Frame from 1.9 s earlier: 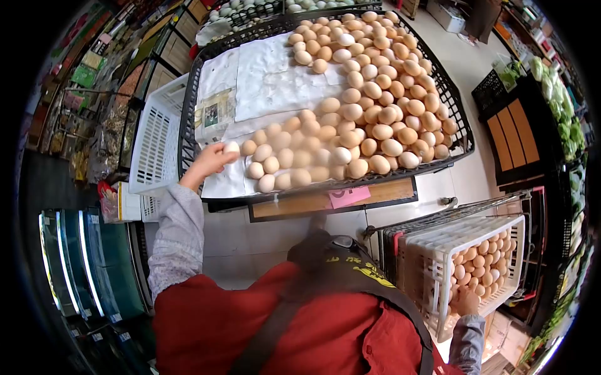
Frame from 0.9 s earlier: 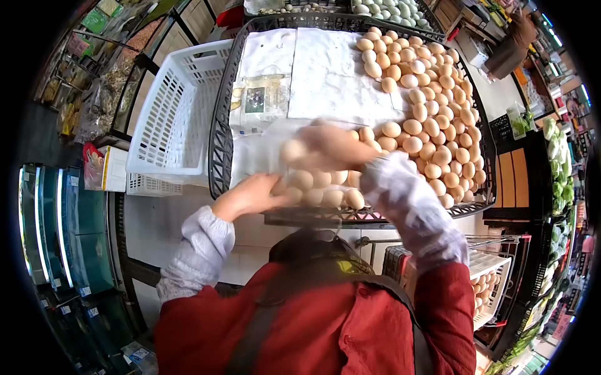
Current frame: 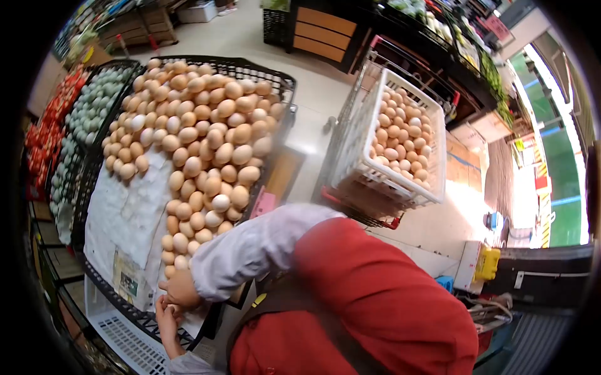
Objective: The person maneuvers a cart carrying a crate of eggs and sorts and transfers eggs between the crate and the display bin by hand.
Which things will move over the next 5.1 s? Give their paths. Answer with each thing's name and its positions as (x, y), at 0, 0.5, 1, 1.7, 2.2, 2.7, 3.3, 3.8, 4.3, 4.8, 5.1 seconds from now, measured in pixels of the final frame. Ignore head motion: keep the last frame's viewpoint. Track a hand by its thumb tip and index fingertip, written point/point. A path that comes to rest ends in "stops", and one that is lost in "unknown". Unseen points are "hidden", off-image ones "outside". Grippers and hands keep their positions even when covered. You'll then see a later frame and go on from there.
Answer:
brown egg: hidden hidden hidden hidden (392, 128) (380, 120) (210, 187) (174, 308) (183, 298) stops
brown egg: hidden hidden hidden hidden hidden (380, 131) (217, 217) (169, 319) (174, 307) (174, 321) hidden
handful of brown eggs: hidden hidden hidden hidden hidden hidden hidden hidden (396, 132) (248, 153) (170, 287)
left hand: (169, 307)/(163, 295) (160, 293)/(154, 292) (144, 258)/(134, 254) (387, 144)/(384, 138) (392, 113)/(385, 123) (382, 103)/(390, 118) (188, 183)/(209, 177) (153, 294)/(157, 303) (160, 283)/(159, 296) (172, 307)/(172, 316) (194, 318)/(190, 316)
right hand: (184, 306)/(179, 300) (382, 130)/(380, 123) (376, 155)/(369, 142) (385, 156)/(377, 141) (402, 133)/(392, 124) (412, 125)/(410, 120) (390, 145)/(391, 134) (382, 141)/(383, 129) (388, 132)/(393, 124) (258, 161)/(241, 139) (178, 290)/(170, 285)

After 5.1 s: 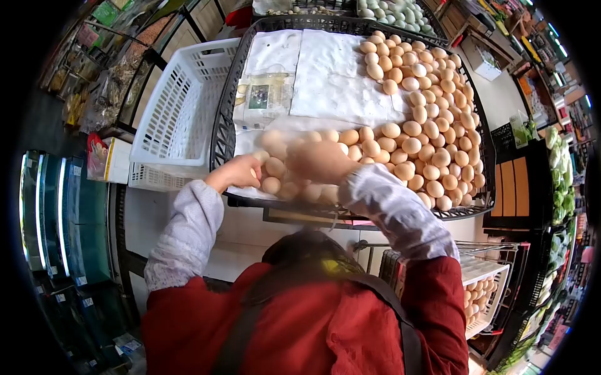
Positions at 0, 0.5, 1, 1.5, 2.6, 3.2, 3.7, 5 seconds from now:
handful of brown eggs: (296, 156) (279, 156) (274, 133) hidden hidden hidden hidden hidden
handful of brown eggs: hidden hidden hidden hidden hidden hidden (439, 328) (454, 341)
left hand: (260, 186)/(257, 180) (259, 180)/(260, 167) (268, 153)/(262, 131) (263, 136)/(257, 118) (440, 324)/(446, 308) (439, 326)/(441, 316) (441, 325)/(440, 320) (458, 253)/(450, 246)
right hand: (299, 167)/(297, 154) (281, 156)/(280, 147) (276, 152)/(270, 137) (474, 253)/(475, 248) (445, 328)/(449, 324) (459, 332)/(455, 334) (438, 331)/(440, 329) (456, 330)/(448, 328)

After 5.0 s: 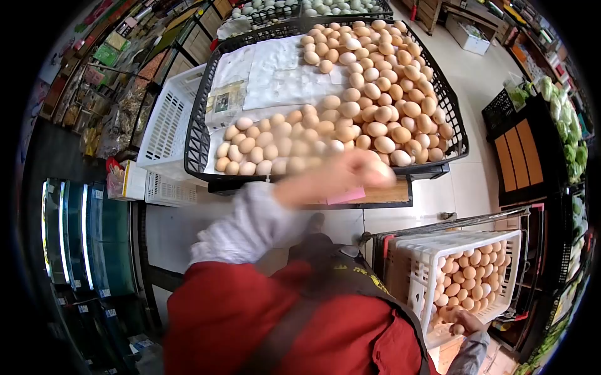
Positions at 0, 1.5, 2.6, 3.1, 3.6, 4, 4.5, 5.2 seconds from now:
light brown egg: (379, 177) (207, 134) hidden hidden hidden hidden hidden hidden
handful of brown eggs: (456, 328) (238, 114) (207, 129) (228, 132) (199, 162) (202, 160) hidden hidden
left hand: (381, 186)/(377, 184) (209, 131)/(214, 128) (194, 143)/(200, 142) (166, 142)/(175, 139) (168, 144)/(176, 142) (184, 121)/(191, 120) (363, 179)/(369, 179) (444, 287)/(450, 281)
right hand: (457, 314)/(449, 313) (236, 118)/(238, 117) (209, 139)/(211, 128) (220, 133)/(219, 133) (201, 165)/(204, 162) (206, 167)/(208, 162) (468, 235)/(472, 225) (448, 317)/(460, 309)

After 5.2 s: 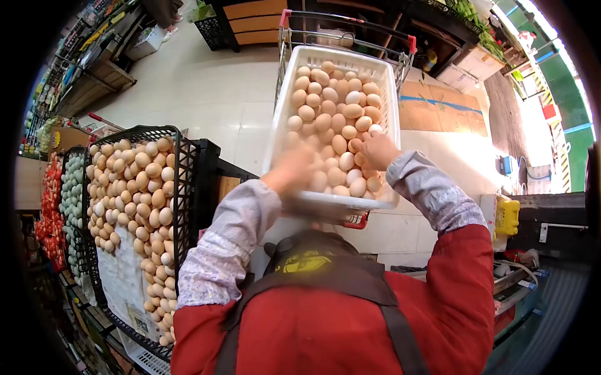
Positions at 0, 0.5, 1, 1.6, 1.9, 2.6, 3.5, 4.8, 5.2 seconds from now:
off-white egg: hidden hidden hidden hidden hidden (320, 150) (142, 325) (149, 326) hidden
handful of brown eggs: hidden hidden hidden hidden hidden (350, 144) (341, 113) (138, 289) (137, 285)
left hand: (315, 172)/(313, 160) (315, 176)/(315, 170) (320, 173)/(318, 169) (320, 178)/(315, 168) (323, 182)/(316, 170) (322, 149)/(321, 157) (141, 321)/(144, 320) (152, 326)/(147, 328) (135, 306)/(125, 303)
right hand: (365, 160)/(359, 143) (363, 166)/(367, 154) (360, 167)/(365, 148) (350, 128)/(350, 131) (347, 143)/(348, 142) (356, 153)/(351, 145) (342, 128)/(342, 116) (147, 291)/(137, 289) (142, 292)/(136, 288)

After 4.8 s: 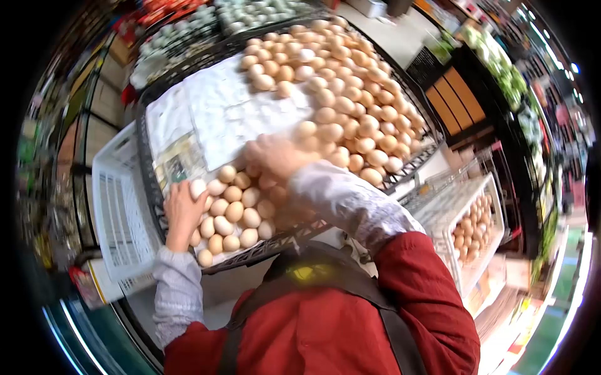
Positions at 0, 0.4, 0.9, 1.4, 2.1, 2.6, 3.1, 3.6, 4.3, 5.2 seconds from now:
handful of brown eggs: (255, 153) (274, 153) hidden hidden hidden hidden hidden hidden hidden hidden
light brown egg: hidden hidden hidden hidden hidden hidden hidden hidden (487, 235) (312, 195)
light brown egg: hidden hidden hidden hidden hidden hidden hidden (466, 248) (492, 225) (316, 147)
left hand: (205, 193)/(190, 185) (246, 164)/(238, 146) (462, 215)/(466, 205) (467, 249)/(466, 245) (457, 254)/(458, 249) (452, 253)/(450, 248) (446, 254)/(453, 255) (445, 259)/(450, 256) (487, 245)/(491, 234) (320, 209)/(315, 188)
right hand: (262, 167)/(256, 151) (269, 165)/(268, 153) (485, 229)/(484, 228) (475, 254)/(476, 249) (471, 254)/(471, 252) (463, 257)/(470, 250) (464, 252)/(464, 251) (467, 247)/(465, 247) (502, 220)/(488, 221) (313, 170)/(316, 157)

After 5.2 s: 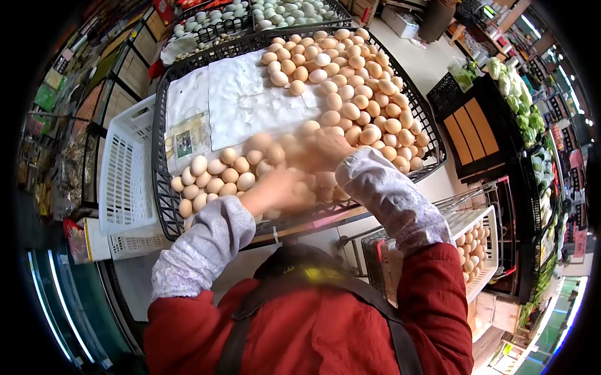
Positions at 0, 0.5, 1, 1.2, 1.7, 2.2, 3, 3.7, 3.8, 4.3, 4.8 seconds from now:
light brown egg: hidden hidden hidden hidden hidden hidden hidden hidden hidden (462, 255) (478, 260)
left hand: (305, 201)/(305, 181) (307, 208)/(313, 186) (304, 203)/(309, 185) (308, 205)/(311, 186) (312, 193)/(312, 179) (467, 260)/(471, 254) (462, 256)/(463, 252) (462, 251)/(459, 246) (462, 251)/(459, 246) (461, 261)/(460, 248) (477, 272)/(471, 259)
right hand: (308, 166)/(314, 154) (311, 171)/(313, 158) (470, 242)/(473, 237) (478, 260)/(483, 257) (476, 261)/(479, 258) (478, 270)/(478, 268) (461, 273)/(466, 270) (463, 274)/(464, 271) (464, 276)/(463, 275) (464, 273)/(463, 274) (455, 275)/(462, 272)

